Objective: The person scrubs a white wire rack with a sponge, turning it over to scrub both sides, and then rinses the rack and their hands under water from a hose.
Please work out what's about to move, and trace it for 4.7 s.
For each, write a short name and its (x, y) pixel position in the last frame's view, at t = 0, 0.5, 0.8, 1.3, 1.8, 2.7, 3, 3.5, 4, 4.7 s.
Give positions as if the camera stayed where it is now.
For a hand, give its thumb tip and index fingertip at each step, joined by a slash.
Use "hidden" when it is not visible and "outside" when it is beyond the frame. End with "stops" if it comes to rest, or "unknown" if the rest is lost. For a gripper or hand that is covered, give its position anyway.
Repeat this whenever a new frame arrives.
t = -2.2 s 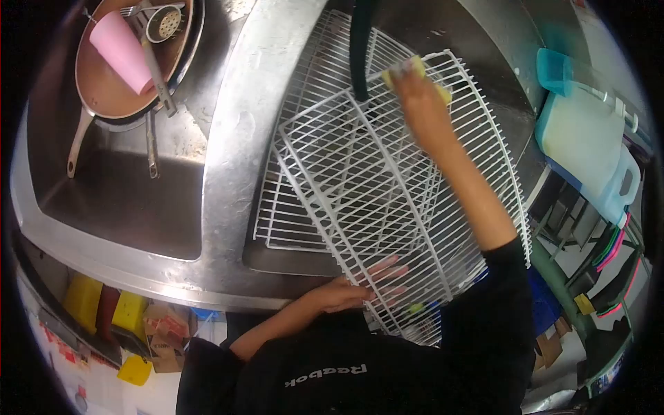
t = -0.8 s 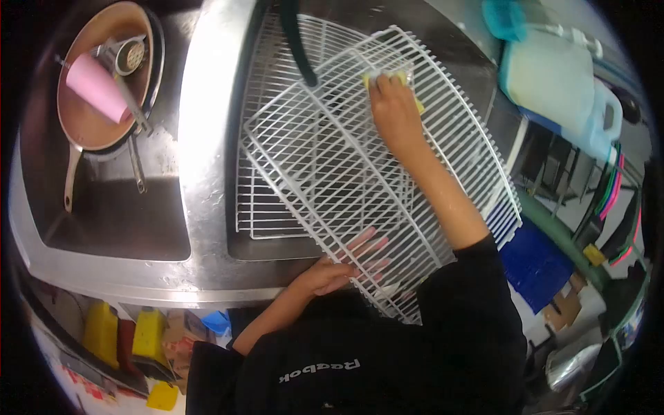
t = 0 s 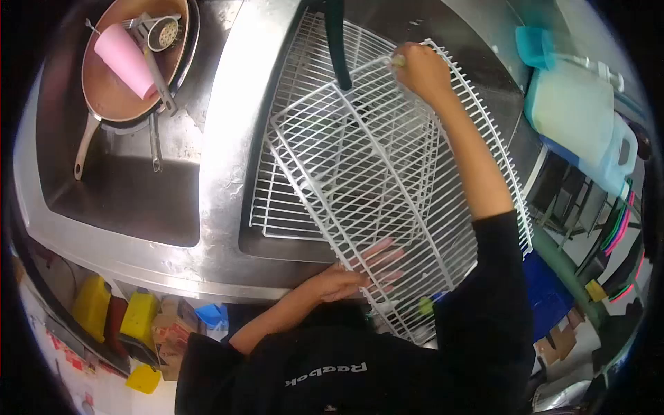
white wire rack: (403, 168) (396, 163) (400, 161) (397, 162) (397, 163) (430, 196) (429, 213) (439, 230) (444, 236) (449, 247)
yellow sponge: (399, 62) (426, 62) (408, 62) (407, 61) (410, 66) (485, 197) (506, 241) (451, 289) (431, 292) (451, 338)
left hand: (369, 284)/(387, 245) (368, 284)/(387, 249) (366, 285)/(385, 249) (367, 285)/(388, 247) (366, 282)/(387, 247) (370, 286)/(379, 236) (368, 287)/(380, 238) (373, 292)/(389, 242) (379, 293)/(396, 245) (383, 296)/(402, 248)
right hand: (392, 66)/(399, 57) (416, 58)/(414, 49) (397, 65)/(403, 54) (395, 65)/(402, 57) (395, 63)/(400, 61) (490, 219)/(488, 200) (504, 256)/(509, 243) (450, 299)/(452, 288) (417, 305)/(420, 295) (446, 346)/(442, 343)

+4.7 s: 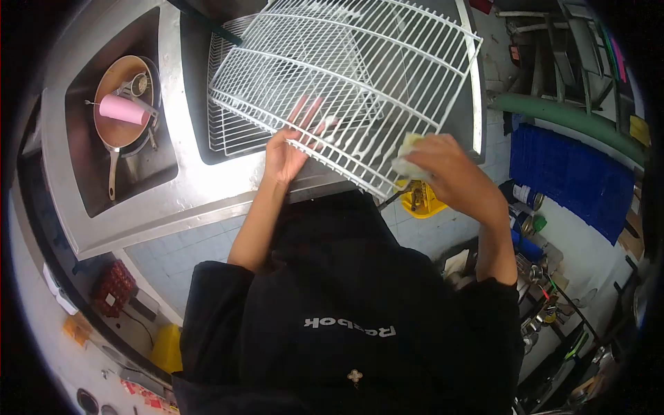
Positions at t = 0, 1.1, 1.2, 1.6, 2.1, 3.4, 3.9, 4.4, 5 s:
white wire rack: (338, 68) (326, 52) (325, 52) (328, 52) (334, 53) (330, 57) (329, 61) (346, 56) (349, 52)
yellow sponge: (412, 154) (429, 155) (447, 168) (412, 169) (426, 174) (423, 117) (412, 126) (424, 129) (449, 76)
left hand: (297, 135)/(308, 98) (289, 110)/(298, 77) (288, 110)/(297, 78) (292, 109)/(299, 80) (293, 111)/(300, 81) (315, 126)/(321, 103) stops
right hand: (419, 171)/(401, 162) (426, 180)/(417, 173) (440, 183)/(439, 176) (407, 178)/(416, 164) (410, 177)/(430, 166) (434, 129)/(423, 118) (422, 144)/(411, 133) (429, 137)/(423, 127) (442, 87)/(441, 68)

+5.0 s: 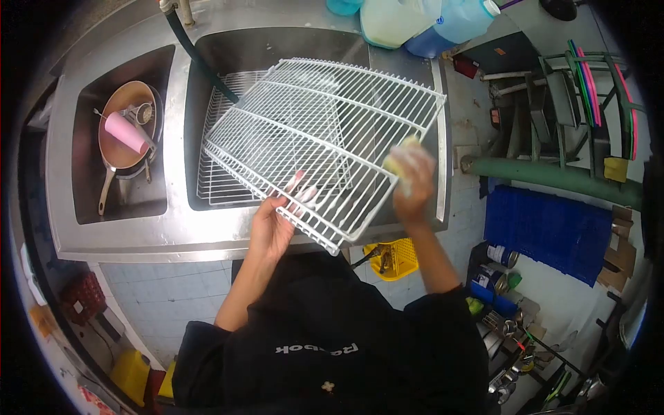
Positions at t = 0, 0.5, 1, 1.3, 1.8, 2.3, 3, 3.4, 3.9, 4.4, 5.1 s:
white wire rack: (322, 133) (325, 129) (321, 106) (353, 112) (354, 97) (342, 135) (303, 135) (204, 161) (81, 236) (102, 212) (141, 187)
yellow sponge: (403, 158) (429, 142) (439, 89) (493, 31) (534, 101) (527, 147) (477, 131) (372, 115) (222, 154) (169, 218) (114, 208)
left hand: (284, 200)/(293, 178) (280, 195)/(291, 181) (248, 184)/(274, 179) (267, 198)/(314, 202) (263, 155)/(285, 149) (206, 167)/(228, 163) (121, 252)/(133, 223) (67, 329)/(63, 296) (54, 256)/(61, 236) (70, 234)/(76, 215) (85, 254)/(94, 234)
right hand: (397, 167)/(395, 151) (443, 132)/(438, 123) (423, 76)/(422, 61) (424, 19)/outside (541, 105)/(514, 55) (521, 153)/(516, 134) (466, 137)/(460, 128) (359, 110)/(361, 103) (213, 155)/(230, 128) (180, 225)/(166, 220) (119, 212)/(103, 209)

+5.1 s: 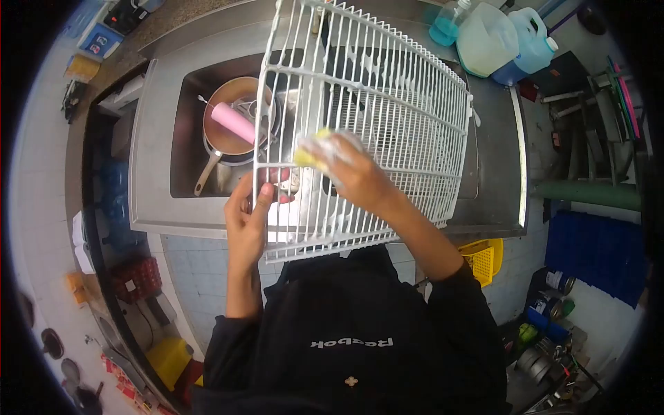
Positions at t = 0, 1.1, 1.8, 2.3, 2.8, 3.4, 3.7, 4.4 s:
white wire rack: (371, 135) (400, 120) (436, 123) (428, 124) (445, 115) (469, 144) (445, 155) (454, 129)
yellow sponge: (320, 150) (429, 114) (444, 125) (459, 116) (471, 152) (439, 141) (425, 137) (423, 188)
left hand: (270, 185)/(278, 172) (274, 192)/(280, 176) (274, 205)/(274, 188) (273, 213)/(267, 191) (278, 209)/(271, 183) (399, 182)/(440, 164) (392, 204)/(432, 192) (387, 169)/(412, 160)
right hand: (321, 156)/(309, 148) (424, 127)/(425, 112) (440, 130)/(446, 116) (451, 119)/(457, 106) (468, 163)/(472, 144) (447, 130)/(433, 124) (445, 137)/(437, 130) (427, 171)/(425, 169)

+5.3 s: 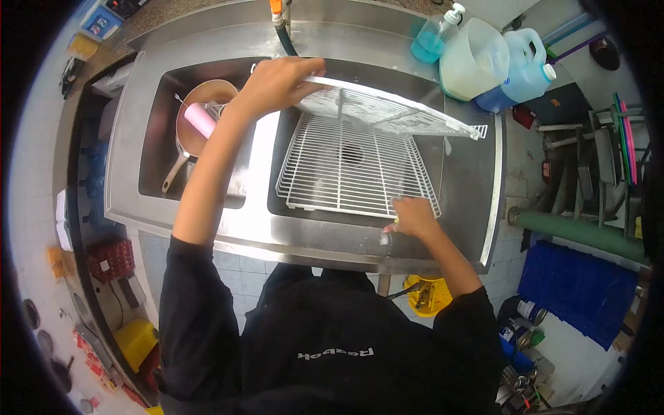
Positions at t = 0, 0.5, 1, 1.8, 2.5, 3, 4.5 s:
white wire rack: (363, 108) (371, 114) (364, 138) (368, 153) (360, 170) (349, 179) (349, 179)
white wire rack: (355, 166) (342, 165) (325, 219) (614, 201) (330, 131) (347, 176) (345, 162)
yellow sponge: (394, 222) hidden hidden hidden (610, 246) (487, 183) (334, 154)
left hand: (323, 88)/(316, 72) (332, 82)/(322, 70) (305, 117)/(305, 107) (300, 161)/(300, 151) (310, 219)/(310, 210) (234, 195)/(281, 191) (292, 177)/(302, 183)
right hand: (385, 230)/(398, 209) (424, 196)/(424, 186) (471, 250)/(463, 234) unknown

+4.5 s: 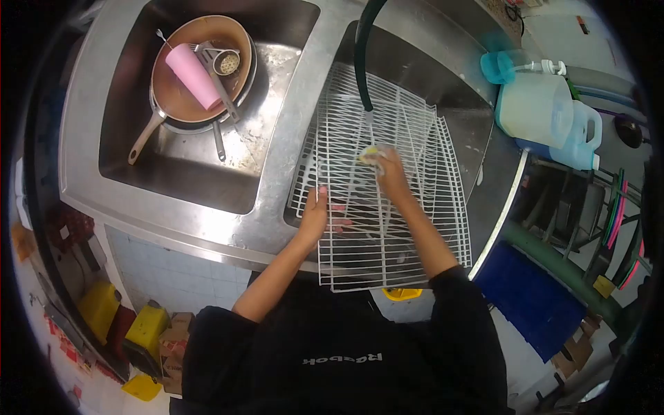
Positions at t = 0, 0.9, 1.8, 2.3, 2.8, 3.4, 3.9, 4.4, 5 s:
white wire rack: (392, 182) (380, 176) (373, 174) (380, 175) (382, 174) (382, 175) (385, 174) (391, 179) (388, 175)
yellow sponge: (370, 157) (396, 124) (360, 116) (346, 112) (361, 115) (360, 112) (466, 109) (575, 127) (532, 148)
right hand: (374, 169)/(362, 155) (392, 128)/(391, 121) (363, 122)/(361, 116) (348, 117)/(347, 113) (361, 121)/(361, 116) (357, 111)/(362, 110) (365, 119)/(364, 119) (580, 117)/(582, 116) (520, 88)/(518, 85)

